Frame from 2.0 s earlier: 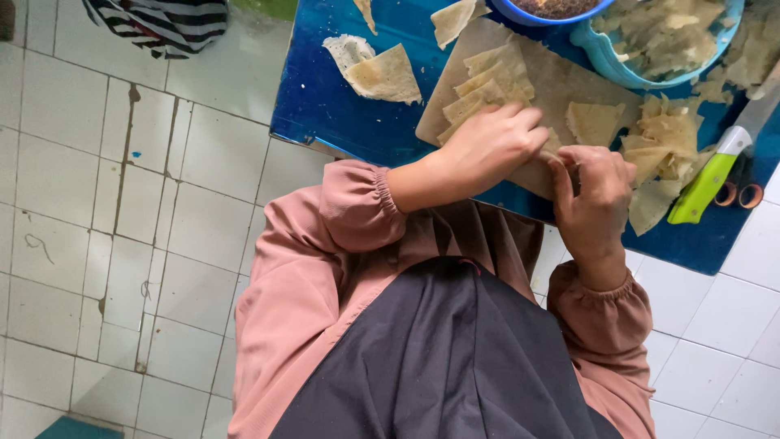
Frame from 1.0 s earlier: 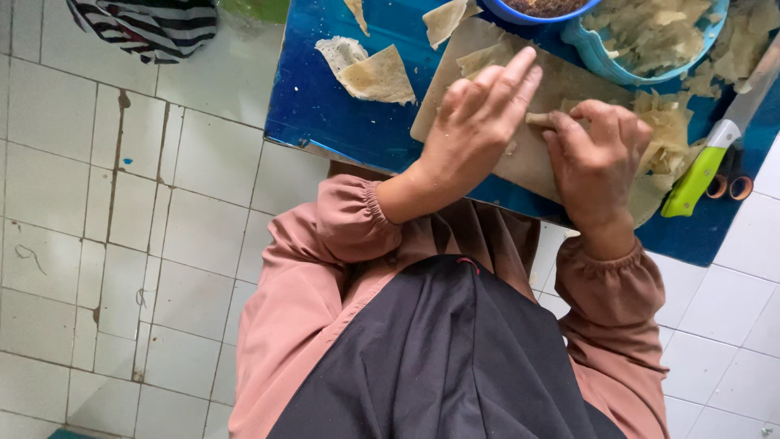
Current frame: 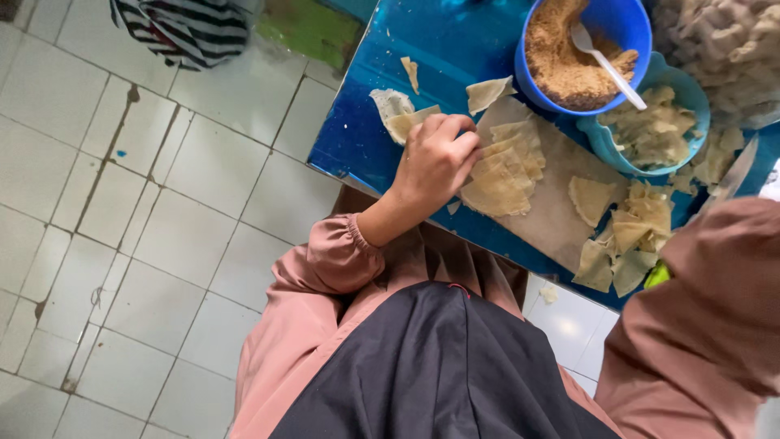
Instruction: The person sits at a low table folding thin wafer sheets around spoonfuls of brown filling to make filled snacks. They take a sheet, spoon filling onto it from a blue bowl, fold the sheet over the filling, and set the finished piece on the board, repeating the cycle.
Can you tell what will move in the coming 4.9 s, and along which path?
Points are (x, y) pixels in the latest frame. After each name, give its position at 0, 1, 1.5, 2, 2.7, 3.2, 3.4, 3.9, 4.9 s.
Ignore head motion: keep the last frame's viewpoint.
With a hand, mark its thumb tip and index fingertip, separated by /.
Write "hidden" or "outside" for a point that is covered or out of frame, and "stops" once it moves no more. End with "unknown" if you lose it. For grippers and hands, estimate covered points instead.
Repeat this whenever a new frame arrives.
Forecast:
white plastic spoon: (606, 65) (606, 65) (627, 34) (660, 137) (589, 246) (542, 251) (568, 237) (568, 99) (568, 99)
thin wafer sheet: (497, 189) (537, 219) (539, 214) (540, 217) (525, 213) (531, 214) (536, 216) (544, 219) (537, 217)
thin wafer sheet: hidden hidden hidden (506, 157) (491, 182) stops
left hand: (479, 155)/(474, 145) (511, 215)/(500, 206) (506, 207)/(509, 203) (513, 211)/(518, 200) (468, 167)/(470, 164) (508, 221)/(498, 213) (510, 218)/(504, 213) (525, 224)/(528, 212) (527, 220)/(537, 196)
right hand: (703, 130)/(712, 118) (629, 117)/(645, 108) (664, 9)/(647, 16) (717, 155)/(692, 156) (632, 258)/(612, 253) (542, 282)/(540, 276) (571, 267)/(574, 264) (609, 169)/(622, 159) (566, 224)/(571, 220)

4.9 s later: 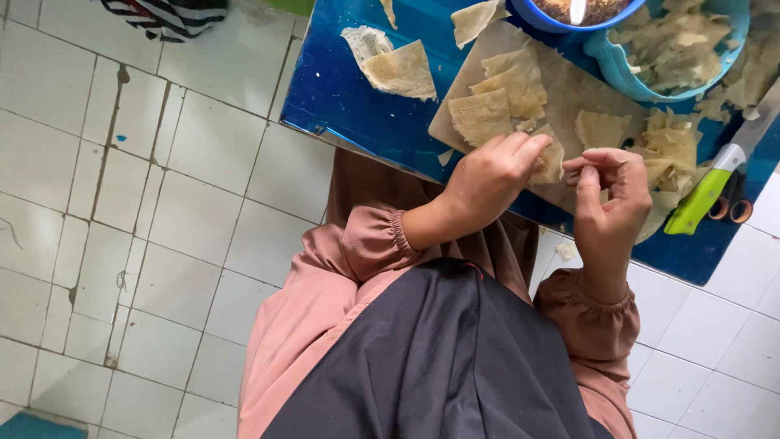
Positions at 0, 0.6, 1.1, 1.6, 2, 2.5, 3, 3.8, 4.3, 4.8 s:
thin wafer sheet: (547, 160) (545, 153) (549, 150) (546, 147) (549, 144) (547, 152) (555, 163) hidden hidden hidden
thin wafer sheet: (479, 117) (479, 117) (479, 117) (479, 117) (479, 117) (479, 117) (479, 117) (479, 117) (479, 117) (533, 158)
left hand: (536, 165)/(547, 136) (519, 180)/(529, 164) (530, 155)/(532, 148) (535, 150)/(529, 139) (523, 152)/(532, 140) (531, 148)/(538, 133) (542, 152)/(583, 117) (485, 73)/(490, 38) (497, 69)/(490, 66) (486, 74)/(489, 68)
right hand: (581, 166)/(587, 160) (553, 189)/(549, 170) (552, 167)/(558, 165) (554, 159)/(554, 157) (552, 160)/(558, 156) (549, 166)/(552, 158) (559, 158)/(561, 153) outside (540, 146)/(540, 134) (573, 195)/(558, 170)

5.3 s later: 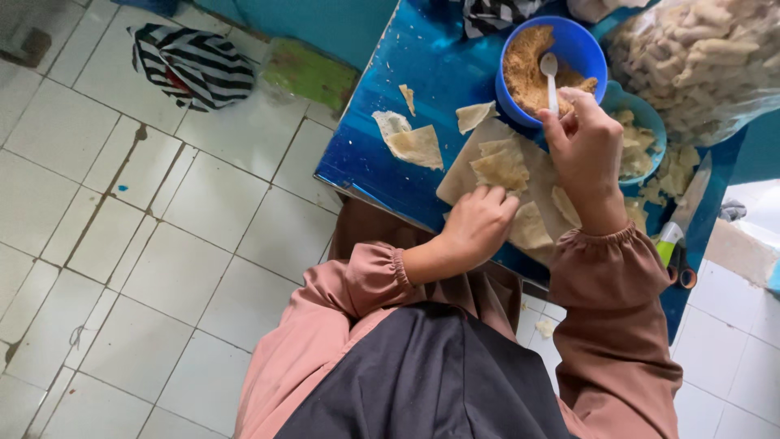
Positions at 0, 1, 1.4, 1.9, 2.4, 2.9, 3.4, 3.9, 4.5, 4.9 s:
white plastic spoon: (551, 85) (628, 120) (577, 245) (541, 241) hidden hidden hidden hidden hidden hidden
left hand: (509, 218)/(508, 210) (505, 217)/(513, 202) (503, 217)/(513, 198) (511, 222)/(517, 203) (511, 229)/(511, 220) (510, 233)/(505, 225) (509, 231)/(509, 221) (510, 233)/(504, 224) (512, 231)/(508, 222) (508, 233)/(520, 223)
right hand: (544, 112)/(562, 91) (674, 116)/(651, 115) (606, 250)/(588, 242) (547, 267)/(545, 260) (592, 140)/(608, 117) (542, 240)/(546, 242) (530, 233)/(543, 228) (529, 247)/(539, 246) (542, 239)/(549, 229) (526, 239)/(527, 235)

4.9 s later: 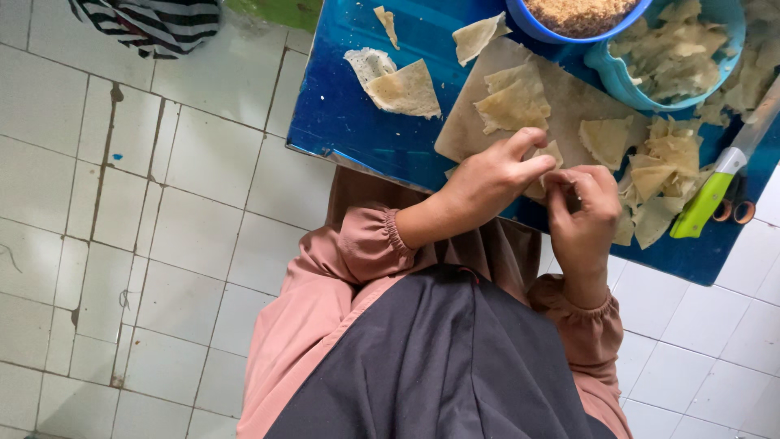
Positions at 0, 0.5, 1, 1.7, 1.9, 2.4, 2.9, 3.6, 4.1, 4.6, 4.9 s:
thin wafer sheet: (546, 168) (546, 165) (545, 164) (537, 179) (537, 169) (536, 151) outside hidden hidden hidden hidden
thin wafer sheet: (512, 105) (512, 105) (512, 105) (512, 105) (512, 105) (512, 105) (512, 105) (526, 94) (540, 148) stops
left hand: (531, 176)/(546, 163) (522, 180)/(533, 169) (532, 170)/(523, 161) (524, 181)/(534, 171) (513, 183)/(524, 162) (492, 143)/(511, 108) (496, 110)/(493, 90) (493, 70)/(495, 62) (497, 66)/(498, 58) (524, 141)/(529, 130) (522, 151)/(522, 135)
right hand: (553, 181)/(554, 177) (550, 180)/(559, 177) (550, 174)/(556, 173) (540, 183)/(548, 175) (545, 178)/(549, 173) (537, 160)/(542, 148) outside (540, 142)/(532, 124) (565, 179)/(569, 175) (686, 1)/outside outside

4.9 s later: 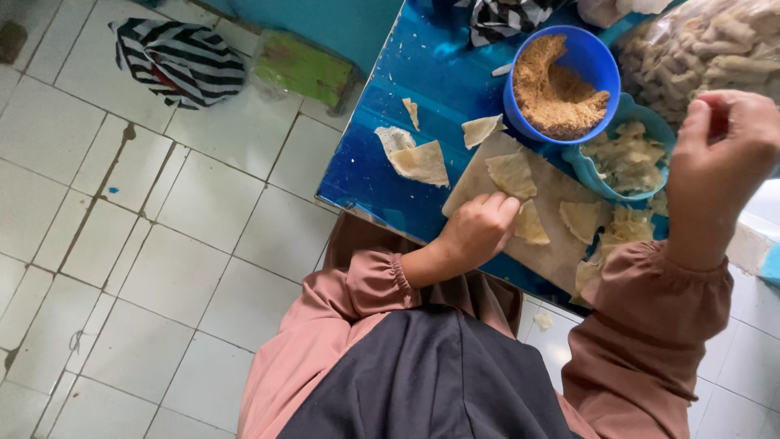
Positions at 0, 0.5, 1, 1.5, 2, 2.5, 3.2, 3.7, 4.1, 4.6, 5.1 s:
white plastic spoon: (501, 69) (533, 49) (571, 24) outside (605, 81) (618, 79) (570, 242) (540, 252) (554, 199) (572, 127) (572, 127)
right hand: (693, 121)/(691, 116) (482, 78)/(483, 74) (491, 23)/(492, 15) outside (628, 59)/(614, 69) (663, 57)/(646, 59) (602, 252)/(584, 246) (541, 280)/(541, 271) unknown

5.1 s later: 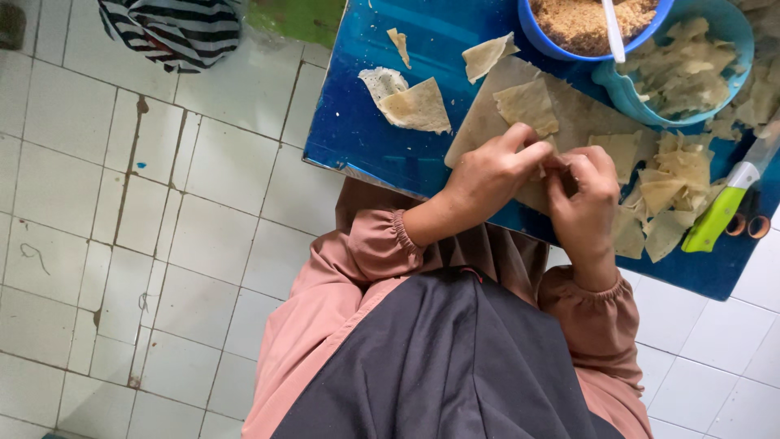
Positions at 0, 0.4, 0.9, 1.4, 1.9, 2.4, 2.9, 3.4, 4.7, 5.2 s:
white plastic spoon: (612, 24) (612, 24) (612, 24) (612, 24) (612, 24) (612, 24) (612, 24) (612, 24) (612, 24) outside
thin wafer sheet: (546, 159) (545, 159) (545, 155) (545, 149) (551, 143) (540, 176) (541, 180) (541, 164) hidden hidden
left hand: (535, 169)/(541, 156) (511, 181)/(528, 167) (527, 156)/(529, 150) (529, 151)/(526, 143) (524, 163)/(539, 149) (518, 188)/(523, 175) (526, 189)/(545, 151) (518, 162)/(551, 113) (503, 106)/(498, 85) (516, 92)/(522, 77)
right hand: (550, 169)/(553, 164) (545, 173)/(550, 171) (545, 169)/(555, 165) (548, 158)/(555, 161) (548, 164)/(556, 153) (543, 184)/(545, 175) (540, 187)/(549, 171) (544, 173)/(553, 165) (708, 34)/(745, 16) outside

